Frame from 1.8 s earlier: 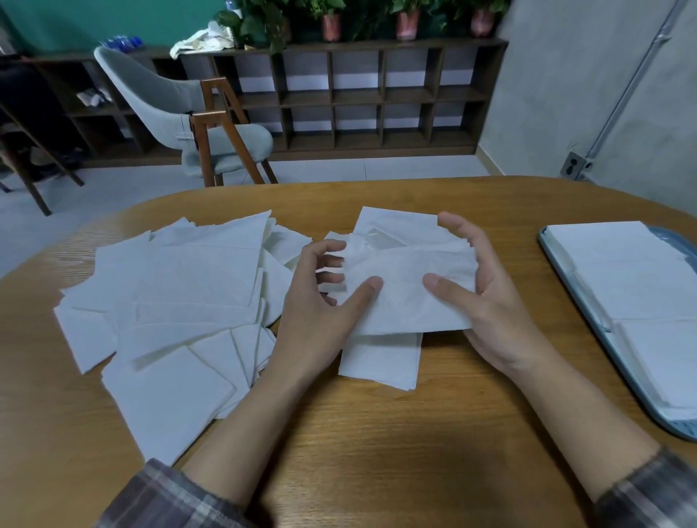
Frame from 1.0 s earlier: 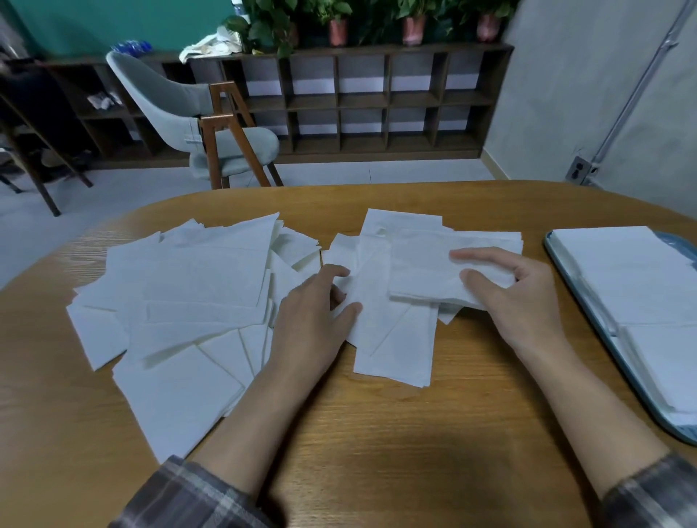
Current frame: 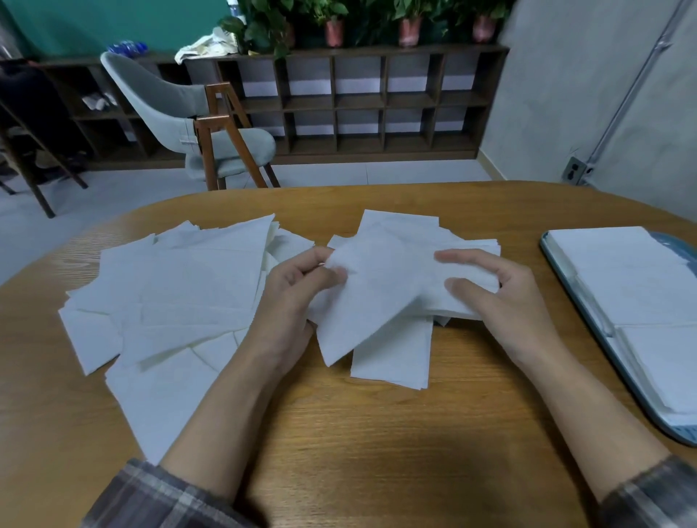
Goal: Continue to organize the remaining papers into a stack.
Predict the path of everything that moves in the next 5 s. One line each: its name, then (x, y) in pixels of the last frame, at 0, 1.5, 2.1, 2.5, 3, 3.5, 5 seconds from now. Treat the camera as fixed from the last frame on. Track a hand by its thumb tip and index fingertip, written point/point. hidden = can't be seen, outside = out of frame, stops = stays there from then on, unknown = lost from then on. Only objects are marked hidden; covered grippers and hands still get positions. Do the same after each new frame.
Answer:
stack of white paper napkins: (449, 279) (447, 264) (448, 261) (405, 308) (390, 309) (404, 294) (439, 270)
white paper napkin: (394, 348) (394, 348) (383, 341) (376, 331) hidden hidden hidden
white paper napkin: hidden hidden (409, 371) (409, 371) (409, 371) (409, 371) (384, 327)
left hand: (344, 274)/(352, 273) (381, 319)/(363, 278) (363, 307)/(374, 311) (374, 300)/(378, 266) (379, 281)/(364, 248) (377, 284)/(359, 258) (361, 304)/(363, 303)
right hand: (450, 278)/(437, 257) (459, 270)/(448, 252) (457, 267)/(447, 248) (402, 310)/(391, 283) (405, 302)/(413, 231) (426, 295)/(414, 283) (448, 267)/(435, 257)

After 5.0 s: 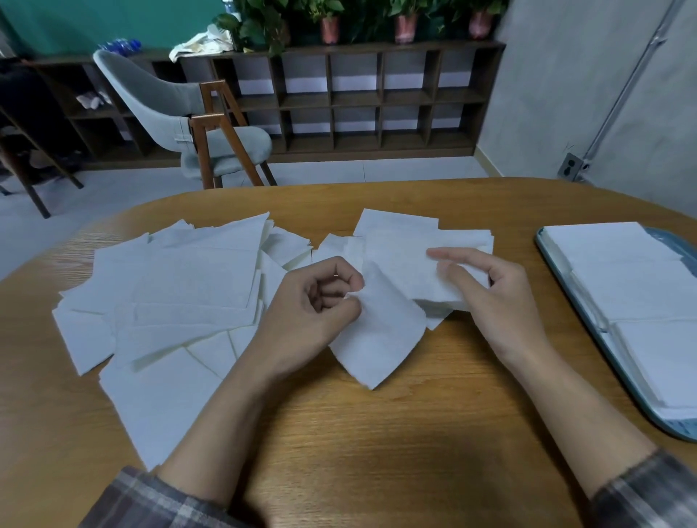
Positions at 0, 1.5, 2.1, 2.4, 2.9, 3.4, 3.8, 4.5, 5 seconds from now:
stack of white paper napkins: (433, 267) (382, 319) (388, 290) (439, 263) (436, 265) (431, 266) (434, 260) (432, 261) (398, 297)
white paper napkin: hidden hidden (375, 334) (375, 334) (383, 309) (395, 343) (392, 352) (382, 353) (376, 308)
left hand: (355, 301)/(357, 300) (359, 296)/(372, 290) (363, 280)/(349, 240) (382, 322)/(364, 260) (382, 328)/(380, 325) (385, 338)/(399, 333) (405, 361)/(413, 318) (390, 326)/(391, 328) (374, 289)/(366, 262)
right hand: (442, 263)/(429, 254) (394, 303)/(393, 250) (415, 292)/(400, 269) (450, 267)/(440, 245) (449, 271)/(437, 251) (443, 272)/(431, 255) (448, 269)/(437, 251) (444, 270)/(433, 252) (409, 288)/(399, 293)

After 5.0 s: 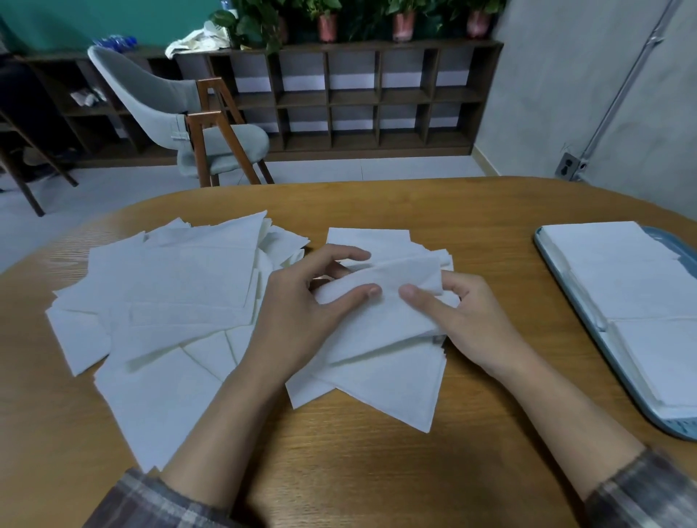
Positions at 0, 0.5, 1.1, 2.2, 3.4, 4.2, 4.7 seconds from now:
stack of white paper napkins: (397, 296) (386, 300) (410, 279) (418, 272) (382, 291) (418, 275) (406, 285)
white paper napkin: (390, 379) (390, 379) (390, 379) (385, 309) hidden hidden hidden
white paper napkin: hidden hidden hidden (390, 377) (390, 377) (390, 377) (379, 324)
left hand: (373, 288)/(365, 261) (366, 282)/(351, 249) (378, 298)/(364, 253) (368, 289)/(365, 283) (363, 281)/(344, 240) (393, 340)/(395, 321) (373, 296)/(372, 285)
right hand: (408, 287)/(398, 293) (406, 288)/(409, 231) (428, 282)/(417, 260) (440, 257)/(409, 259) (420, 288)/(401, 251) (433, 279)/(420, 258) (406, 290)/(398, 295)

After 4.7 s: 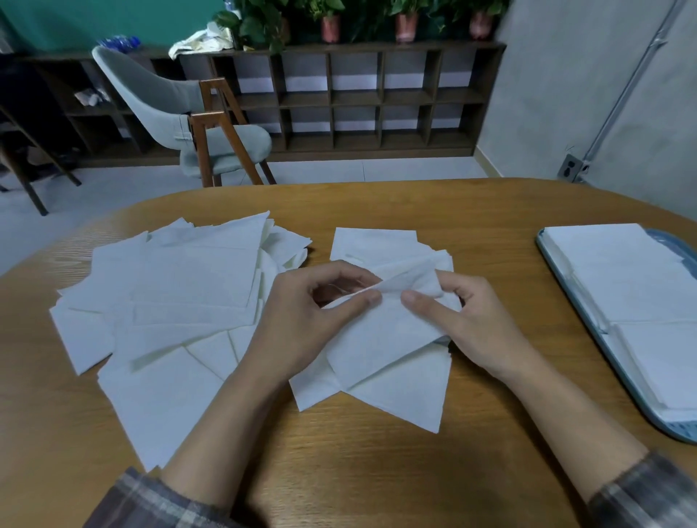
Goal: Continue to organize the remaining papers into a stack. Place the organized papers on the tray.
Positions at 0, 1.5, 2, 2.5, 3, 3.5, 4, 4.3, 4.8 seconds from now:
stack of white paper napkins: (408, 286) (425, 270) (423, 273) (402, 308) (383, 311) (396, 291) (422, 309) (491, 296) (653, 240)
white paper napkin: (403, 388) (403, 388) (391, 374) (387, 320) (376, 316) hidden hidden hidden hidden
left hand: (375, 296)/(374, 286) (388, 323)/(389, 300) (391, 332)/(390, 331) (369, 290)/(368, 277) (366, 286)/(360, 270) (359, 255)/(349, 226) (400, 297)/(412, 277) (469, 304)/(472, 265) (606, 241)/(608, 208)
right hand: (408, 291)/(401, 296) (434, 274)/(429, 245) (434, 275)/(426, 249) (423, 272)/(386, 272) (400, 294)/(390, 253) (417, 278)/(437, 219) (437, 311)/(429, 271) (502, 304)/(498, 261) (667, 252)/(676, 212)

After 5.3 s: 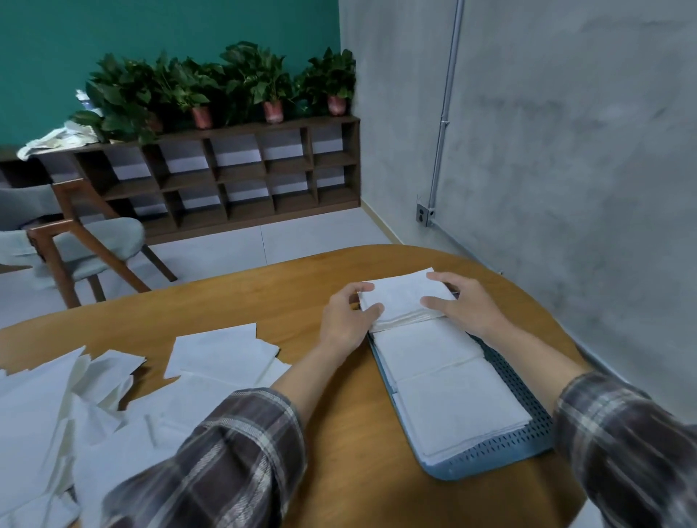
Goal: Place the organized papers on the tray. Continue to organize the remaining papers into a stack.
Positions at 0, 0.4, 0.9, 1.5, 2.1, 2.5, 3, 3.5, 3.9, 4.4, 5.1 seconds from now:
thin stack of white paper napkins: hidden hidden hidden hidden (187, 419) (188, 433) (179, 403) (161, 414) (171, 410) (254, 357) (208, 388)
white paper napkin: hidden hidden hidden hidden hidden hidden hidden hidden (150, 480) (150, 480) (134, 443)
left hand: (382, 302)/(375, 287) (388, 298)/(379, 278) (394, 314)/(378, 287) (289, 341)/(285, 308) (182, 447)/(182, 417) (190, 434)/(195, 420) (140, 400)/(146, 399) (126, 400)/(132, 401) (145, 393)/(148, 398) (205, 454)/(223, 433) (161, 408)/(153, 381)
right hand: (419, 300)/(424, 275) (413, 297)/(411, 266) (408, 309)/(406, 281) (315, 337)/(313, 299) (221, 427)/(208, 402) (209, 421)/(200, 414) (209, 395)/(206, 371) (195, 415)/(200, 385) (185, 418)/(175, 393) (272, 354)/(254, 347) (215, 388)/(212, 386)

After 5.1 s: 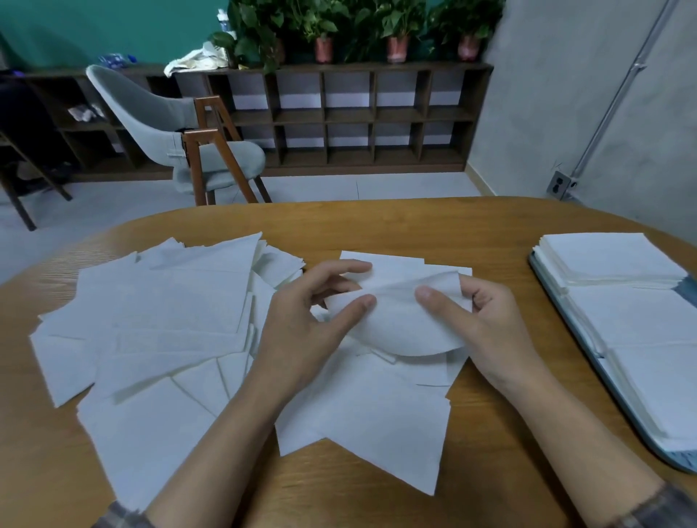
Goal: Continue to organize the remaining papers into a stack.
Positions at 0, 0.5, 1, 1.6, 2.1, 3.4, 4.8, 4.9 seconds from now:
thin stack of white paper napkins: (414, 292) (399, 311) (394, 323) (433, 282) (418, 274) (394, 316) (404, 305) (396, 314)
white paper napkin: hidden hidden hidden (391, 328) (374, 316) hidden hidden hidden
white paper napkin: hidden hidden hidden (386, 425) (386, 425) (386, 425) (384, 356) (384, 349)
left hand: (369, 300)/(366, 270) (366, 295)/(366, 295) (366, 296)/(355, 299) (404, 354)/(400, 335) (350, 301)/(357, 289) (357, 289)/(347, 273) (372, 319)/(365, 316) (371, 314)/(364, 310)
right hand: (425, 293)/(415, 292) (421, 297)/(409, 300) (417, 296)/(414, 267) (448, 285)/(436, 265) (432, 287)/(414, 263) (410, 299)/(422, 261) (415, 296)/(397, 308) (402, 312)/(395, 314)

